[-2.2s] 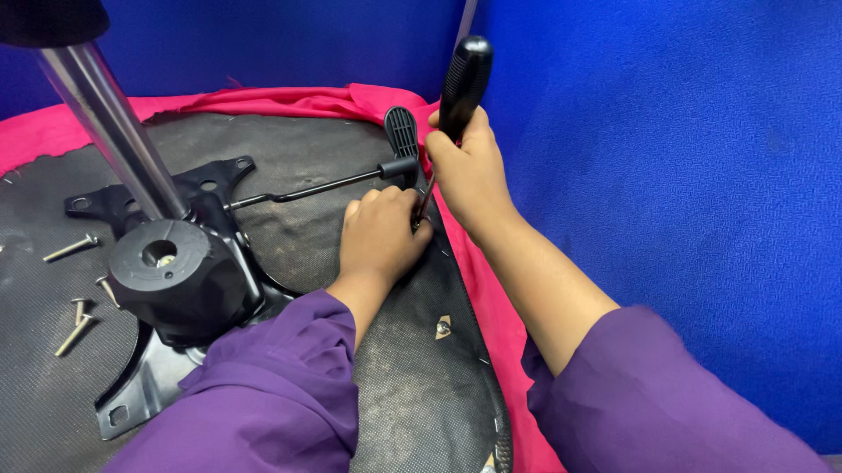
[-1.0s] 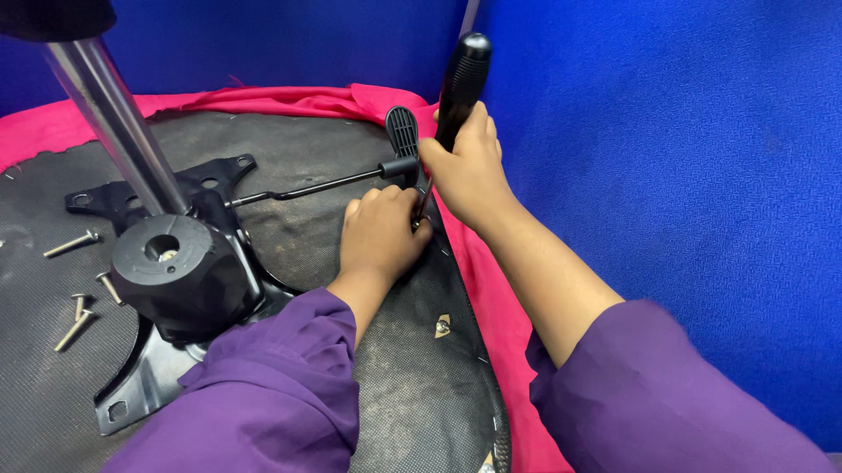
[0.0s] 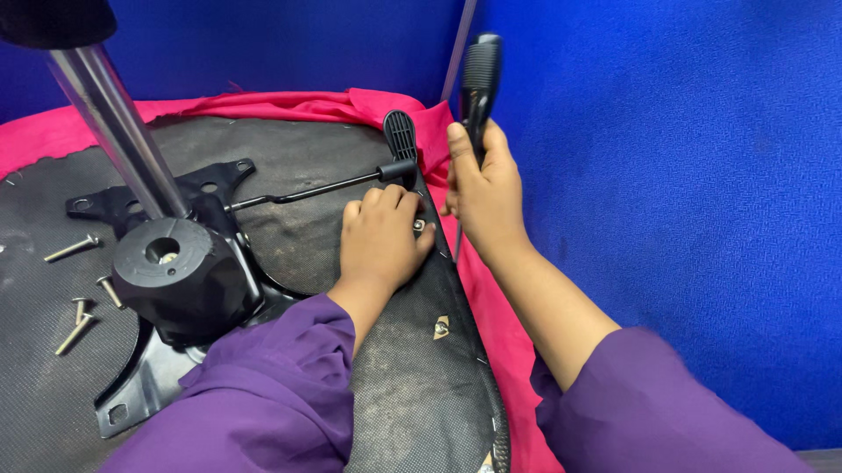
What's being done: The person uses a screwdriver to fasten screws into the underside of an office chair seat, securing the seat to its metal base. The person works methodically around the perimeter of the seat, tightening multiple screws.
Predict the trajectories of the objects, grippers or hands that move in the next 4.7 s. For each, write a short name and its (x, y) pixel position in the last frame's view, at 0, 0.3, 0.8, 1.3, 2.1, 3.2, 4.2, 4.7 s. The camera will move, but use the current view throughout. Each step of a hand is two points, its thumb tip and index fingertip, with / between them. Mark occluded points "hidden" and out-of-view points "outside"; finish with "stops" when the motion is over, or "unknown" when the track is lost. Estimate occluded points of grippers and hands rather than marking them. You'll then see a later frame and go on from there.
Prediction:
black-handled screwdriver: (476, 113) (415, 191) (351, 235) (312, 245) stops
left hand: (429, 231)/(417, 213) (372, 213)/(365, 182) (362, 226)/(333, 195) (366, 260)/(380, 253) (372, 306)/(371, 269) (395, 266)/(410, 238) (399, 257)/(408, 227) (398, 259)/(407, 229)
right hand: (453, 128)/(455, 132) (415, 214)/(430, 181) (346, 317)/(378, 229) (380, 280)/(382, 268) (392, 278)/(426, 234) (399, 272)/(424, 225) stops

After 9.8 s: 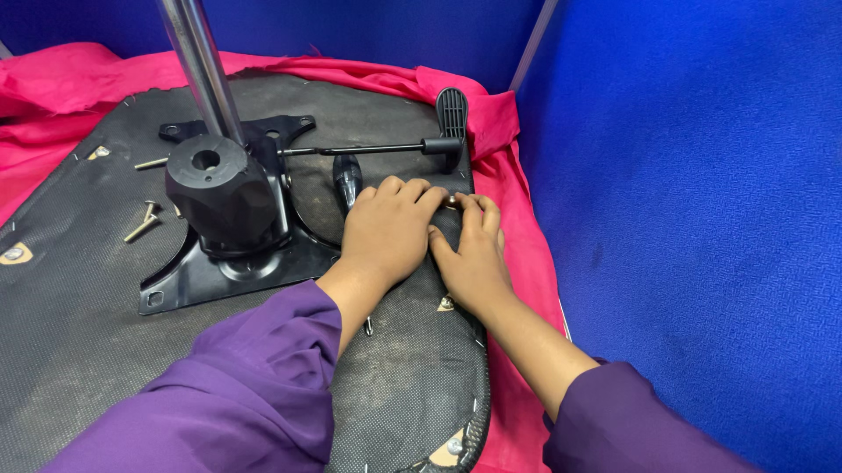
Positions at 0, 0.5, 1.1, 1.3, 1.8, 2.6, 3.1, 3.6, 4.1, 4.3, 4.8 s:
right hand: (431, 233)/(461, 196) (430, 231)/(464, 194) (431, 231)/(465, 195) (430, 232)/(467, 187) (429, 231)/(465, 195) (430, 232)/(460, 200) (430, 231)/(465, 192) (431, 232)/(473, 186) (432, 232)/(463, 194) (431, 232)/(473, 183) (443, 208)/(459, 197)

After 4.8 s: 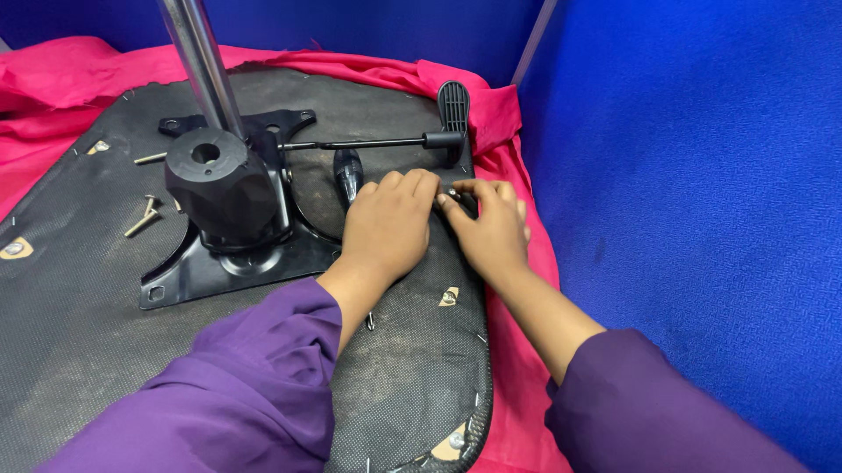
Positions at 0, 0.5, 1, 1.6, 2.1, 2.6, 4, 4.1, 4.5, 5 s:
left hand: (424, 213)/(431, 186) (381, 195)/(378, 164) (379, 192)/(380, 167) (381, 193)/(383, 169) stops
right hand: (444, 205)/(460, 193) (440, 201)/(458, 168) (450, 200)/(455, 156) (449, 199)/(478, 155) (457, 200)/(480, 151) (459, 203)/(471, 150) (444, 196)/(479, 153) (448, 197)/(475, 141) (448, 194)/(469, 138) (446, 197)/(469, 148)

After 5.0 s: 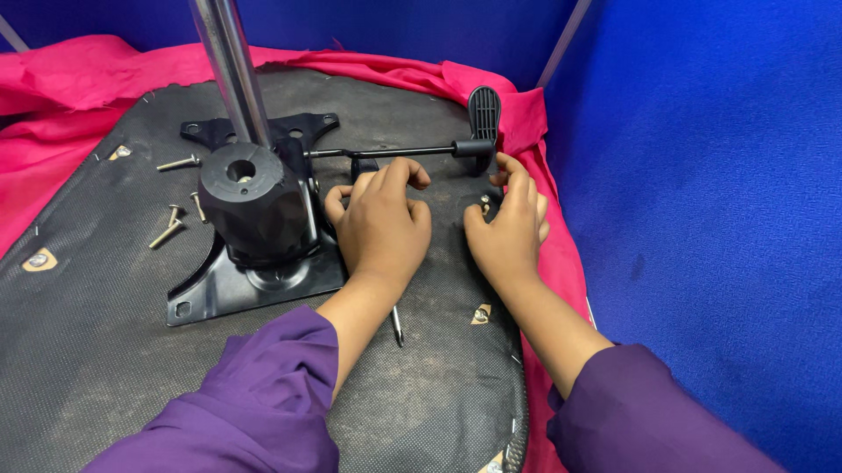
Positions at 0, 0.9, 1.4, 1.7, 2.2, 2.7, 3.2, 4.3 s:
right hand: (476, 207)/(502, 157) (469, 205)/(491, 172) (470, 205)/(490, 178) (471, 200)/(495, 166) (477, 202)/(486, 166) (485, 205)/(479, 173) (483, 206)/(480, 171) (477, 205)/(481, 179)

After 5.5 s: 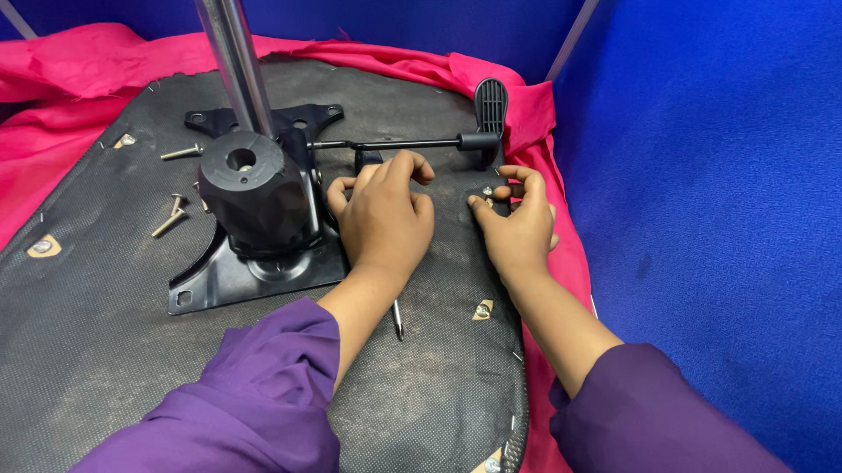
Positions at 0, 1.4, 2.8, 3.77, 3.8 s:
black-handled screwdriver: (371, 183) (371, 183) (395, 195) stops
silver screw: (488, 193) (439, 189) hidden hidden hidden
left hand: (415, 197)/(422, 177) (442, 196)/(437, 185) (436, 250)/(442, 200) (410, 246)/(396, 212) (411, 246)/(396, 213)
right hand: (473, 204)/(506, 174) (451, 191)/(451, 182) (450, 201)/(455, 177) (419, 251)/(412, 226) (420, 250)/(414, 230)

